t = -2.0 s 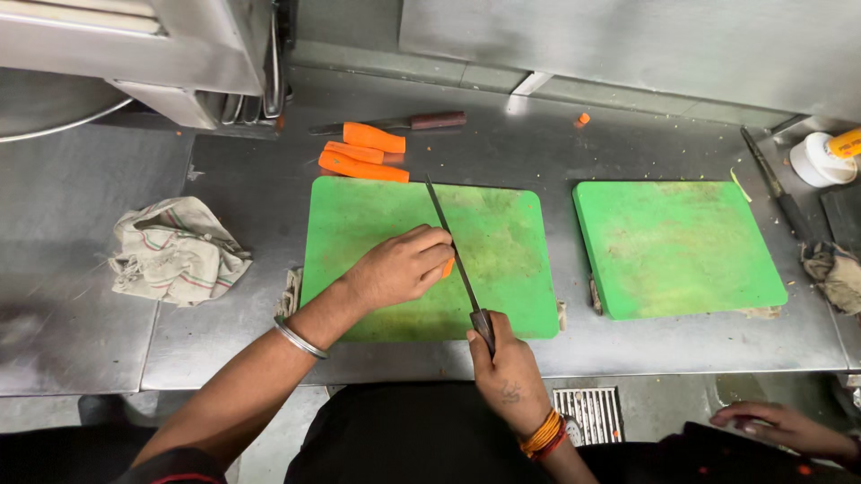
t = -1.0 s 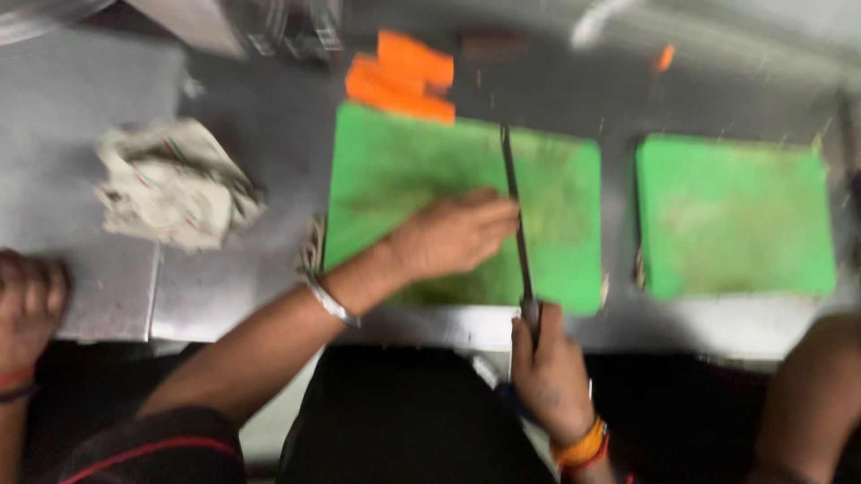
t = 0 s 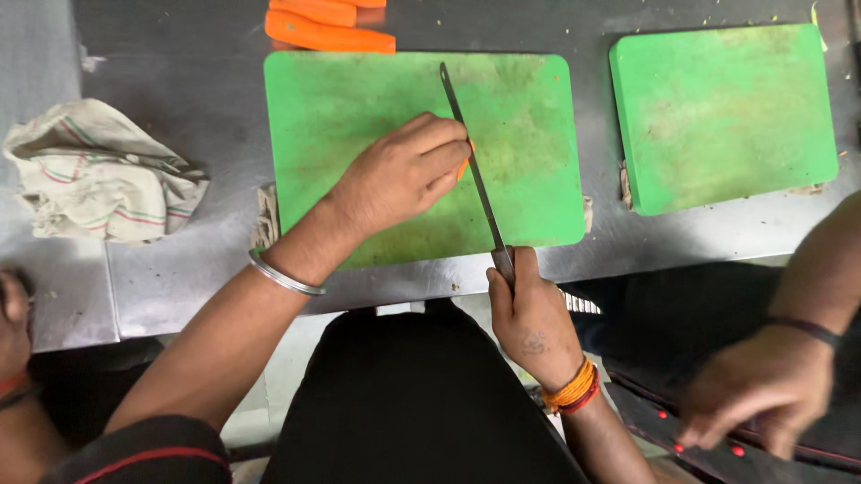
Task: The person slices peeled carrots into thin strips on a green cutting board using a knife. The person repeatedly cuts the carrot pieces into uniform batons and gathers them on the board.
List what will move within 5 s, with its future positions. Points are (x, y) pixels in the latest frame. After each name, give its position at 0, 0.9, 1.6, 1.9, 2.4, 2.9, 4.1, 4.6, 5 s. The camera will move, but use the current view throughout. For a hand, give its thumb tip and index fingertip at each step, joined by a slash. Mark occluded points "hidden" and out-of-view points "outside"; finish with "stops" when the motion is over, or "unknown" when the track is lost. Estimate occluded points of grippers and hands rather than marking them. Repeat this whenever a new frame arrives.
long black-handled knife: (482, 191) (481, 205) (476, 196) (479, 185) (491, 197) (471, 184) (466, 202) (471, 223) (479, 218)
peeled carrot, cut into sticks: (463, 164) (458, 178) (457, 178) (461, 176) (472, 184) (459, 175) (465, 154) (433, 169) (411, 194)
left hand: (458, 173)/(463, 157) (453, 183)/(460, 167) (451, 185)/(461, 165) (455, 186)/(464, 168) (463, 188)/(473, 172) (455, 178)/(462, 162) (457, 170)/(459, 154) (419, 165)/(406, 150) (395, 208)/(386, 175)
right hand: (490, 276)/(507, 258) (491, 280)/(506, 263) (489, 278)/(507, 272) (488, 266)/(507, 257) (492, 270)/(511, 258) (480, 266)/(500, 259) (468, 276)/(487, 274) (476, 293)/(491, 289) (487, 291)/(500, 285)

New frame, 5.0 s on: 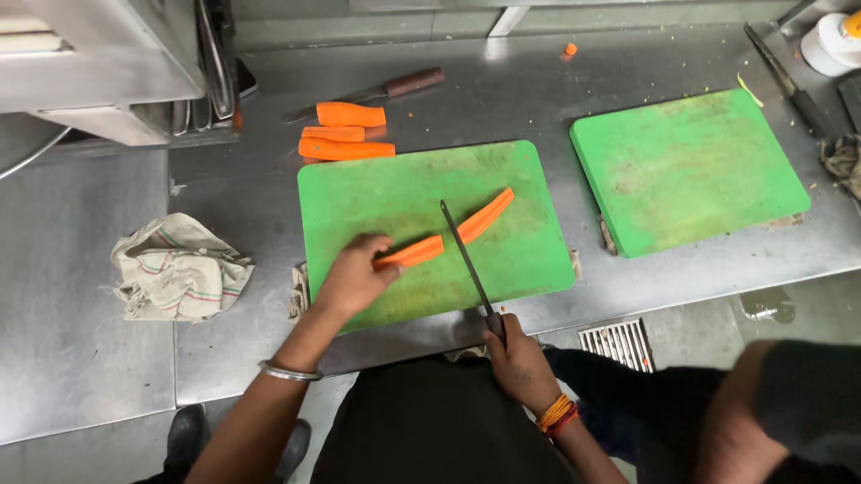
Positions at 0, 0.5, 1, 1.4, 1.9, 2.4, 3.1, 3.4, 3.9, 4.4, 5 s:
long black-handled knife: (471, 269) (473, 259) (443, 268) (431, 273) (433, 277) (443, 291) (445, 284) (444, 287) (531, 251) (527, 257) (483, 274)
peeled carrot, cut into sticks: (410, 254) (415, 262) (420, 270) (415, 270) (413, 271) (429, 278) (437, 272) (438, 276) (438, 269) stops
carrot half: (486, 216) (486, 216) (486, 216) (486, 216) (486, 216) (486, 216) (486, 216) (486, 216) (486, 216) (476, 265) (477, 273)
left hand: (396, 266)/(387, 240) (427, 289)/(411, 265) (402, 273)/(402, 256) (404, 265)/(402, 256) (412, 246)/(413, 220) (451, 257)/(448, 212) (454, 259)/(452, 208) (453, 262)/(456, 204) (457, 212)/(449, 191) (442, 262)/(463, 256) (490, 225)/(494, 201)
right hand: (485, 334)/(498, 329) (491, 325)/(501, 316) (473, 332)/(482, 322) (459, 332)/(469, 316) (459, 330)/(474, 319) (460, 334)/(477, 322) (461, 327)/(477, 315) (456, 325)/(465, 302) (525, 312)/(531, 325) (533, 321)/(543, 326) (493, 328)/(510, 327)

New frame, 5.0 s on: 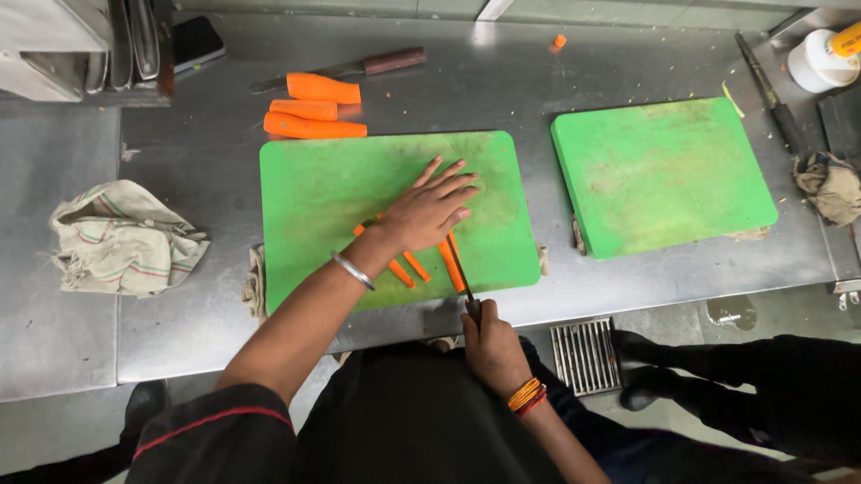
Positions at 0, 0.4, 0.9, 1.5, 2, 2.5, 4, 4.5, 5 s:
long black-handled knife: (457, 262) (461, 260) (458, 263) (456, 275) (462, 263) (516, 226) (473, 194) (449, 210) (418, 211)
peeled carrot, cut into sticks: (401, 263) (401, 263) (401, 263) (401, 263) (401, 263) (462, 238) (446, 201) stops
short peeled carrot: (304, 110) (304, 110) (304, 110) (304, 110) (304, 110) hidden (344, 63) (385, 204) (375, 212)
left hand: (467, 212)/(473, 188) (468, 212)/(473, 191) (479, 221)/(482, 194) (483, 236)/(491, 202) (487, 200)/(492, 161) (469, 273)/(473, 208) (346, 84)/(299, 45) (391, 206)/(389, 183) (380, 229)/(372, 199)
right hand: (463, 318)/(481, 317) (465, 316)/(481, 316) (458, 316)/(476, 316) (451, 325)/(470, 327) (463, 316)/(472, 328) (505, 290)/(508, 298) (471, 262)/(483, 242) (462, 279)/(473, 280) (434, 280)/(445, 276)

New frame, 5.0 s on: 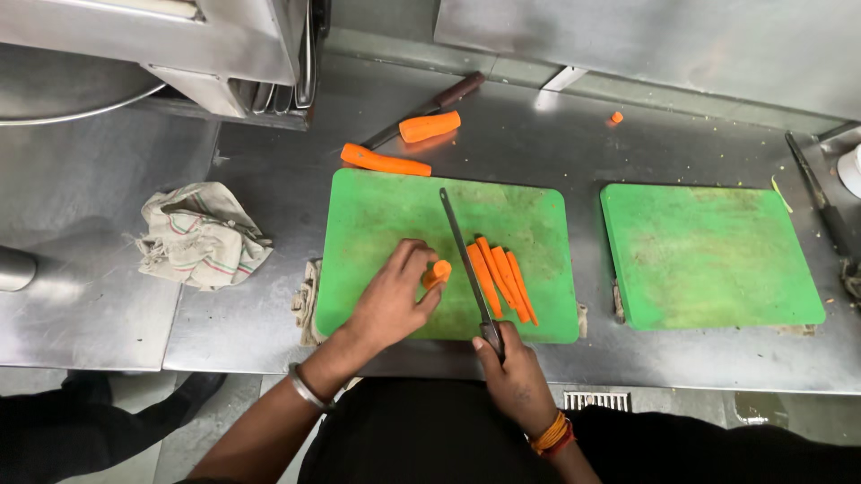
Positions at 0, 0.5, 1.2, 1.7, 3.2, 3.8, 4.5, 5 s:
long black-handled knife: (470, 273) (458, 275) (461, 287) (462, 317) (460, 281) (463, 301) (468, 320) (470, 320)
short peeled carrot: (437, 274) (449, 276) (455, 267) (452, 276) (454, 281) (457, 290) (463, 299) (471, 304)
left hand: (437, 288)/(434, 260) (445, 282)/(447, 272) (448, 285)/(452, 272) (445, 280)/(445, 264) (424, 269)/(441, 260) (461, 260)/(463, 250) (493, 294)/(495, 232) (494, 297)/(496, 233)
right hand: (478, 341)/(487, 338) (470, 344)/(484, 339) (468, 358)/(488, 358) (465, 374)/(483, 372) (471, 345)/(485, 339) (473, 354)/(491, 350) (474, 365)/(491, 358) (475, 363)/(492, 352)

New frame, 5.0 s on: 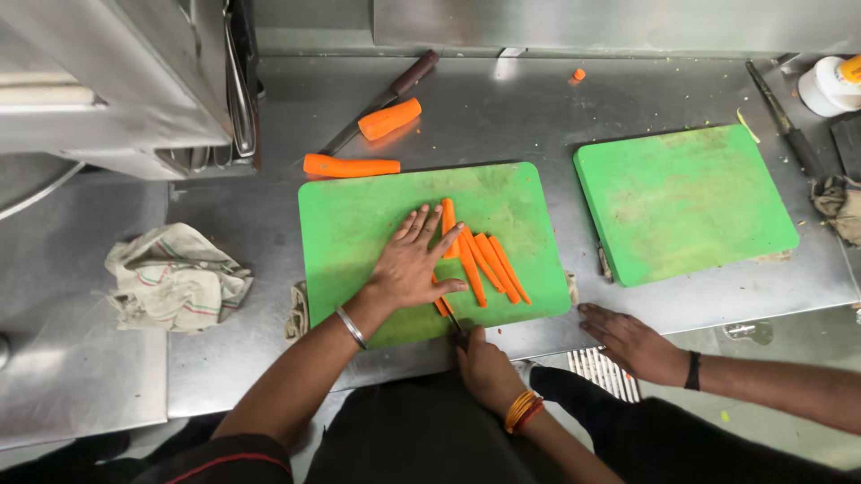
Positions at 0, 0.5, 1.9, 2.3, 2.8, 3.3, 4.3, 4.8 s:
long black-handled knife: (447, 309) (447, 310) (446, 304) (470, 270) (472, 269) (435, 288) (442, 313) (448, 321)
short peeled carrot: (440, 298) (441, 300) (442, 277) (460, 265) stops
carrot half: (449, 227) (449, 227) (360, 255) (432, 269) (436, 291) (420, 280) (432, 289) (441, 299)
left hand: (465, 285)/(458, 220) (469, 290)/(461, 222) (341, 265)/(351, 240) (386, 291)/(411, 274) (403, 291)/(433, 276) (392, 249)/(406, 230) (451, 277)/(447, 230) (455, 279)/(450, 235)
right hand: (458, 351)/(474, 337) (452, 352)/(467, 344) (478, 359)/(485, 353) (486, 335)/(500, 335) (488, 336)/(501, 333) (461, 346)/(474, 341) (458, 354)/(475, 344) (460, 354)/(483, 351)

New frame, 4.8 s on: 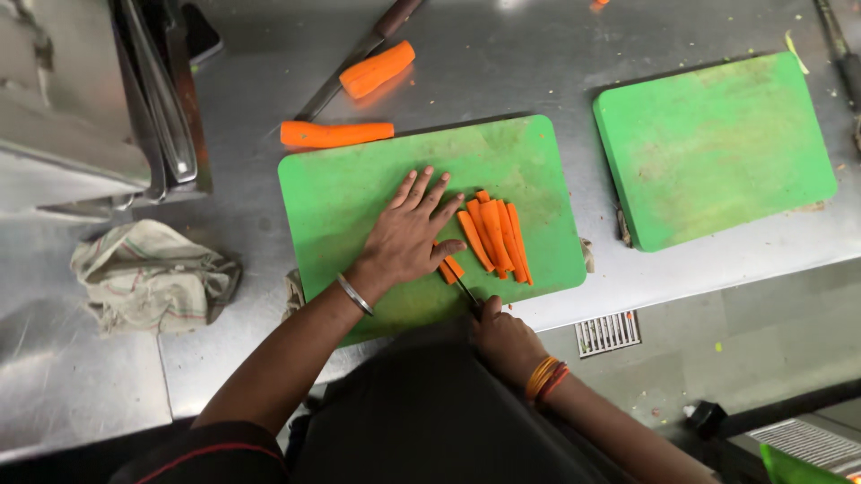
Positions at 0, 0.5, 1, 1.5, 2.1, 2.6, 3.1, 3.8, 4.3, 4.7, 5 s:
long black-handled knife: (457, 281) (467, 290) (463, 255) (524, 226) (514, 245) (456, 234) (433, 237) (396, 209) (396, 215) (403, 210) (404, 217)
peeled carrot, cut into sticks: (496, 238) (496, 238) (496, 238) (484, 218) (480, 236) stops
carrot half: (449, 268) (458, 277) (445, 261) (462, 220) hidden hidden hidden hidden hidden hidden hidden
long peeled carrot: (336, 133) (336, 133) (336, 133) (336, 133) (349, 120) (359, 239) (346, 260) (361, 277) (357, 280) (374, 277) (369, 265)
left hand: (465, 245)/(459, 191) (472, 257)/(461, 194) (445, 225)/(424, 179) (456, 233)/(449, 213) (367, 121)/(360, 81) (384, 227)/(359, 193) (350, 223)/(335, 194) (373, 232)/(365, 218) (372, 227)/(368, 212) (384, 237)/(388, 217) (377, 235)/(379, 217)
right hand: (470, 316)/(494, 311) (484, 326)/(505, 321) (486, 314)/(496, 317) (523, 302)/(530, 311) (514, 317)/(520, 325) (470, 309)/(482, 307) (453, 306)/(468, 303) (438, 292)/(463, 282) (439, 297)/(464, 284) (439, 289)/(465, 279) (433, 292)/(456, 283)

